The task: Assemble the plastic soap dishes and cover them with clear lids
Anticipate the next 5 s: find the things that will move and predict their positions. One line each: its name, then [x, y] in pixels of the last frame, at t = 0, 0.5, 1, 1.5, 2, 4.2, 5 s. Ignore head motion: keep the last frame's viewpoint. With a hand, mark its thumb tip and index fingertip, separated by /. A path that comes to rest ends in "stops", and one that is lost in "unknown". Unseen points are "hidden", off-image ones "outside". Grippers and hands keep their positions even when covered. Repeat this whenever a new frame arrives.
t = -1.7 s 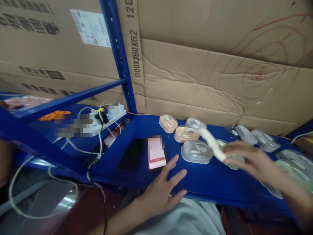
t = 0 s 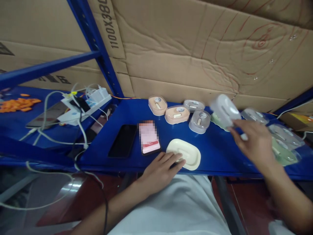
cream soap dish base: [184, 154] [183, 152] [186, 150] [186, 147] [185, 149] stops
gray slotted soap dish insert: [227, 112] [184, 149] [186, 148] [186, 146] [185, 149] stops
clear lid with round sticker: hidden hidden hidden hidden hidden [231, 115] [195, 125]
left hand: [176, 166]/[185, 161] [178, 163]/[184, 156] [178, 165]/[184, 154] [177, 165]/[183, 153] [176, 162]/[182, 152] [172, 162]/[182, 159] [172, 161]/[181, 154]
right hand: [229, 128]/[231, 121] [195, 170]/[187, 161] [196, 166]/[192, 157] [198, 162]/[193, 154] [197, 165]/[192, 155] [224, 110]/[230, 109] [206, 139]/[201, 130]

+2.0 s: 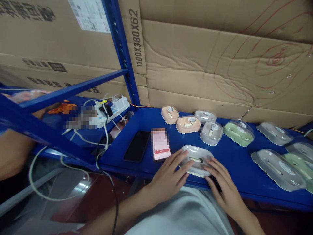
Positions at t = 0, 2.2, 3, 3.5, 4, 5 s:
clear lid with round sticker: hidden [245, 129] [207, 137] [195, 158] stops
left hand: [186, 173]/[193, 163] [183, 173]/[192, 171] [182, 172]/[192, 165] [184, 172]/[191, 161] [184, 171]/[190, 161] unknown
right hand: [208, 179]/[203, 167] [237, 123]/[244, 122] [219, 152]/[214, 142] [205, 181]/[196, 173] [206, 172]/[203, 159] [201, 169]/[199, 156]

